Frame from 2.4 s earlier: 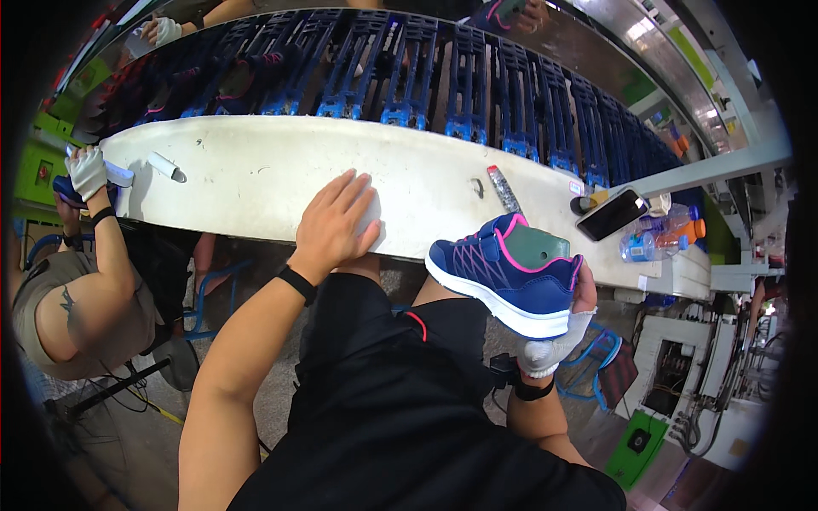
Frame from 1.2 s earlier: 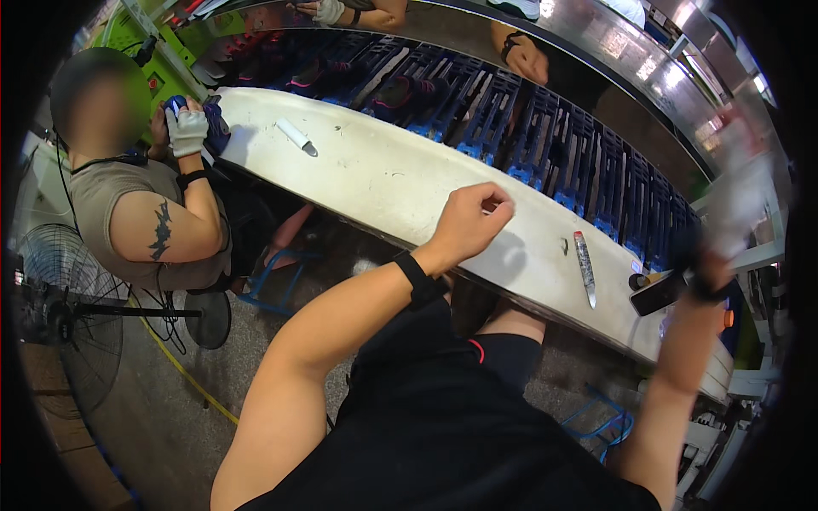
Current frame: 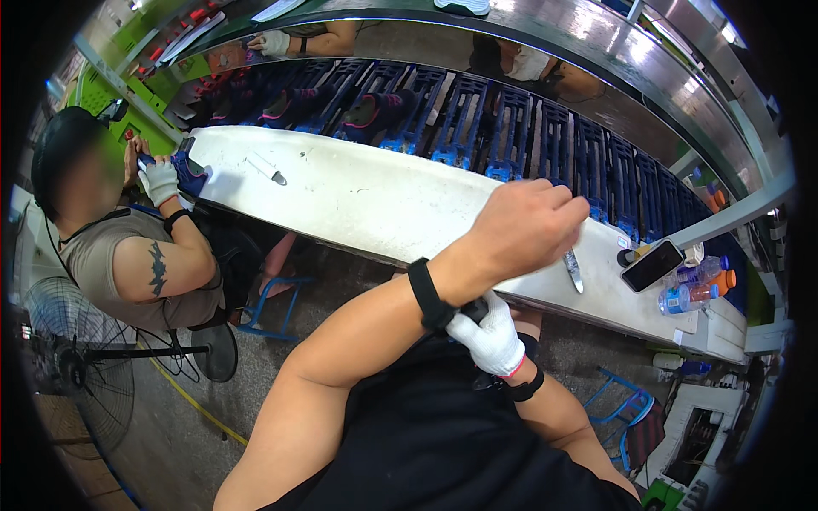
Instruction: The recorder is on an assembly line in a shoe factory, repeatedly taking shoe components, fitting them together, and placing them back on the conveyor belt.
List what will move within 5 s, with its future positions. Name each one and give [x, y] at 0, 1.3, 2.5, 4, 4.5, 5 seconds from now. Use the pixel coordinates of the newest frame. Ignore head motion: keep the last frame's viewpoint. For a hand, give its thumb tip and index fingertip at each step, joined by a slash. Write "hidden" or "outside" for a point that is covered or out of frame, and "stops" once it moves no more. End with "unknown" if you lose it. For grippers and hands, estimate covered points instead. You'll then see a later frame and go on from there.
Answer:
navy and pink shoe upper on a last: [373, 112] hidden [515, 245] [568, 263] [565, 269] [546, 266]
white shoe sole with blue tread: [463, 6] [463, 6] [463, 6] [566, 311] [554, 310] [528, 301]
left hand: [571, 221]/[565, 222] [426, 131]/[420, 114] [513, 304]/[537, 278] [552, 298]/[543, 287] [558, 313]/[540, 295] [535, 298]/[518, 282]
right hand: [443, 316]/[445, 285] [635, 96]/[640, 99] [588, 95]/[592, 85] [583, 321]/[577, 304] [561, 320]/[575, 306] [534, 307]/[553, 300]

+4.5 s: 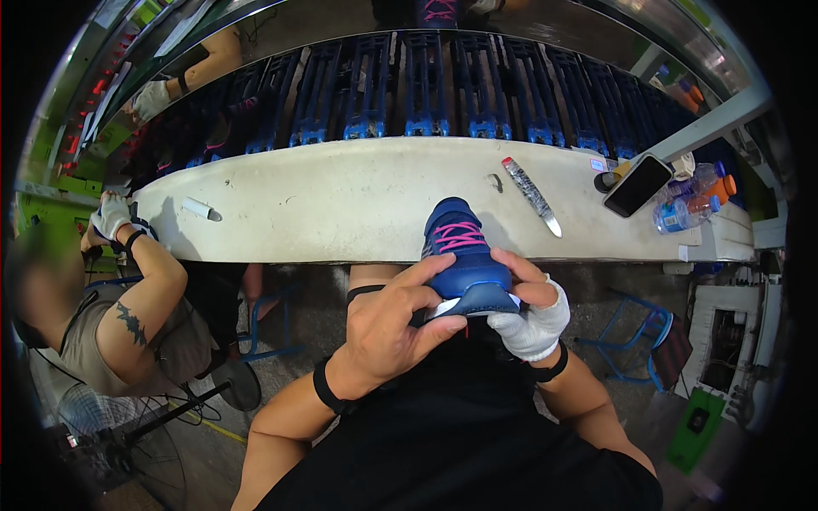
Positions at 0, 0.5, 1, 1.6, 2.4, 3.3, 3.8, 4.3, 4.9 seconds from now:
navy and pink shoe upper on a last: [460, 249] [443, 243] [395, 249] [380, 260] [375, 277] [446, 264] [454, 270] [368, 236] [372, 193]
white shoe sole with blue tread: [476, 303] [443, 291] [384, 295] [378, 296] [375, 313] [437, 336] [437, 326] [403, 236] [410, 192]
left hand: [467, 320]/[430, 298] [426, 304]/[390, 289] [399, 330]/[377, 241] [361, 313]/[340, 256] [352, 343]/[335, 267] [465, 337]/[445, 323] [413, 307]/[406, 274] [382, 284]/[362, 196] [380, 234]/[358, 151]
right hand: [481, 323]/[506, 291] [437, 309]/[470, 288] [401, 312]/[418, 289] [415, 306]/[437, 280] [410, 302]/[432, 268] [449, 369]/[480, 286] [479, 353]/[502, 297] [404, 301]/[413, 168] [442, 162]/[432, 113]

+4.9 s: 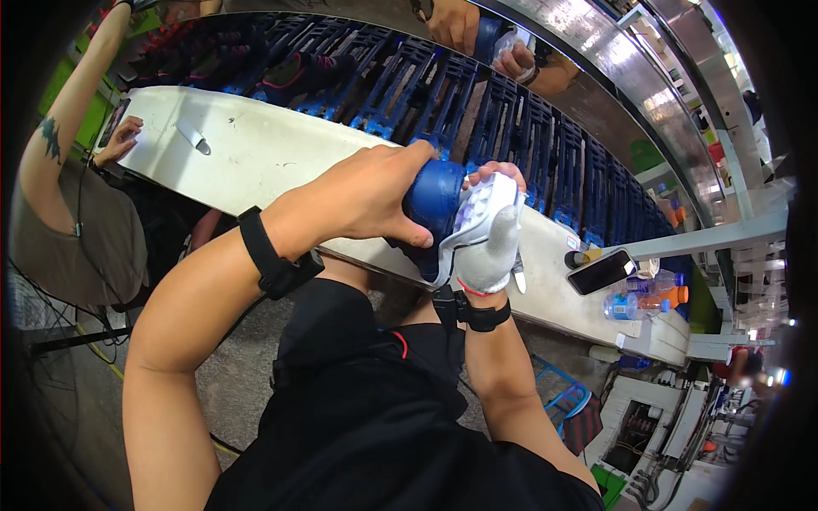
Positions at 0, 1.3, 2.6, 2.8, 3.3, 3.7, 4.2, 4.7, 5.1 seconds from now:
navy and pink shoe upper on a last: [432, 204] [500, 265] [352, 271] [346, 273] [494, 294] [523, 300] [507, 274] hidden hidden
white shoe sole with blue tread: [476, 220] [499, 323] [333, 317] [339, 313] [476, 331] [513, 336] [492, 309] hidden hidden
left hand: [420, 241]/[429, 164] [471, 295]/[533, 274] [335, 329]/[347, 261] [332, 327]/[337, 261] [444, 348]/[470, 240] [491, 314]/[494, 257] [400, 271]/[404, 230] [367, 247]/[368, 229] [357, 249]/[359, 231]
right hand: [516, 210]/[504, 166] [471, 330]/[528, 300] [364, 310]/[387, 240] [391, 263]/[394, 242] [457, 392]/[554, 307] [525, 350]/[577, 308] [499, 341]/[577, 281] unknown

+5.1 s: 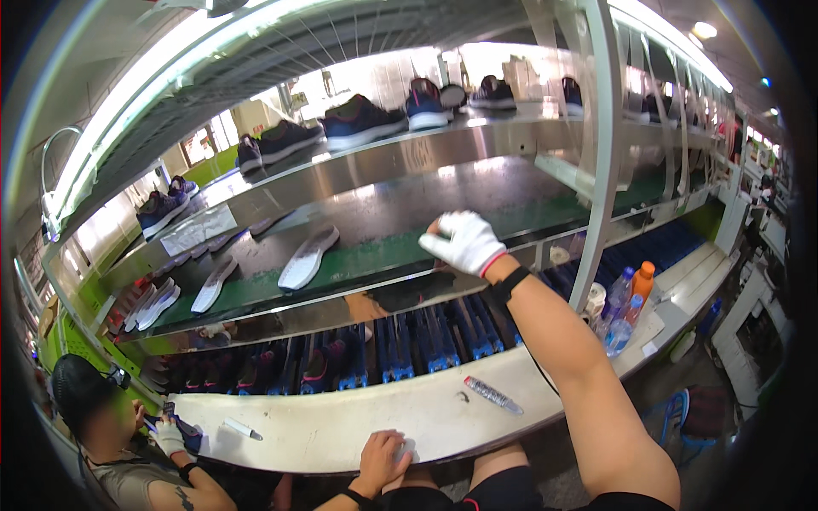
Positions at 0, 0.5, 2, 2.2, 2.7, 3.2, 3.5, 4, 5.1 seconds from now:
navy and pink shoe upper on a last: [321, 364] hidden [432, 392] [465, 401] [466, 404] [470, 409] [470, 412] [459, 417] [426, 447]
white shoe sole with blue tread: [308, 257] hidden [400, 268] [453, 320] [488, 415] [479, 425] [479, 429] [464, 441] [436, 463]
left hand: [409, 451]/[403, 439] [313, 360]/[299, 333] [467, 410]/[473, 389] [482, 421]/[475, 395] [470, 436]/[454, 420] [485, 448]/[462, 443] [482, 448]/[458, 445] [452, 451]/[432, 432] [425, 473]/[390, 445]
right hand: [427, 243]/[440, 239] [424, 233]/[427, 232] [418, 284]/[421, 269] [492, 323]/[500, 309] [523, 432]/[519, 420] [496, 452]/[506, 429] [493, 456]/[507, 433] [462, 456]/[481, 441] [449, 470]/[459, 455]

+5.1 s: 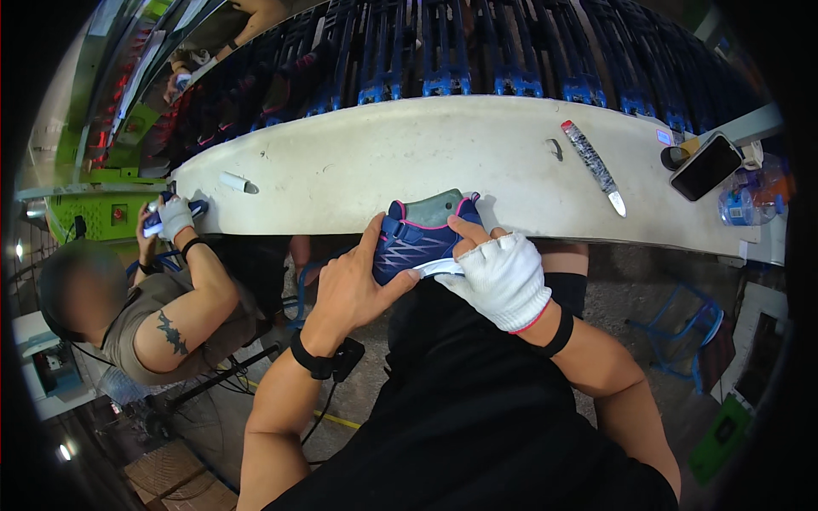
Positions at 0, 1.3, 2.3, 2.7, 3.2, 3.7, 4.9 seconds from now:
navy and pink shoe upper on a last: [424, 239] [544, 245] [426, 175] [458, 167] [574, 227] [476, 248] [385, 268]
white shoe sole with blue tread: [435, 270] [542, 304] [510, 164] [502, 159] [594, 245] [479, 312] [392, 307]
left hand: [416, 279]/[374, 218] [506, 274]/[495, 243] [433, 226]/[412, 139] [457, 208]/[434, 121] [539, 250]/[537, 172] [447, 370]/[478, 236] [368, 334]/[349, 260]
right hand: [453, 276]/[473, 260] [556, 344]/[593, 285] [530, 144]/[502, 90] [497, 141]/[487, 76] [592, 167]/[566, 119] [495, 263]/[520, 241] [485, 224]/[478, 206]

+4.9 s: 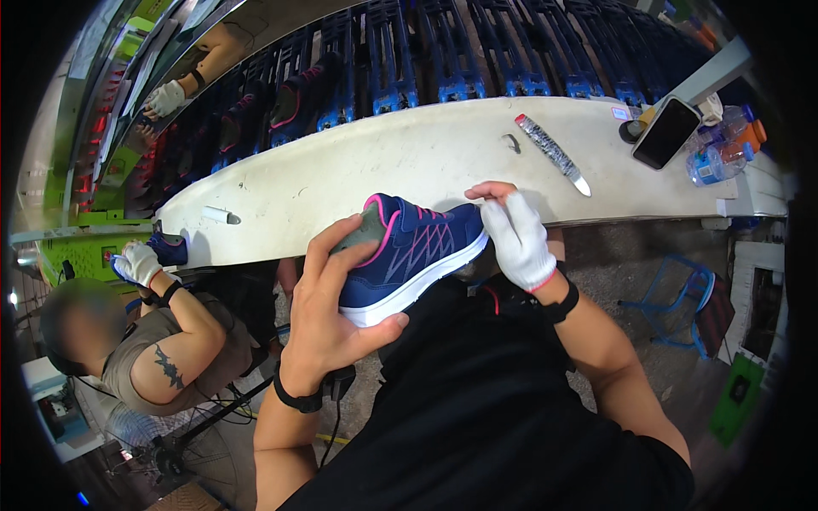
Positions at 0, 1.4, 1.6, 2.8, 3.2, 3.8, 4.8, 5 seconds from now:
navy and pink shoe upper on a last: [409, 249] [537, 206] [550, 201] hidden hidden hidden hidden hidden
white shoe sole with blue tread: [419, 284] [538, 240] [553, 241] hidden hidden hidden hidden hidden
left hand: [398, 314]/[377, 244] [282, 235]/[321, 206] [290, 235]/[318, 278] [451, 280]/[433, 270] [456, 419]/[428, 391] [264, 302]/[348, 386] [247, 302]/[316, 395] [301, 192]/[342, 259]
right hand: [487, 205]/[478, 192] [579, 284]/[638, 171] [579, 282]/[649, 180] unknown

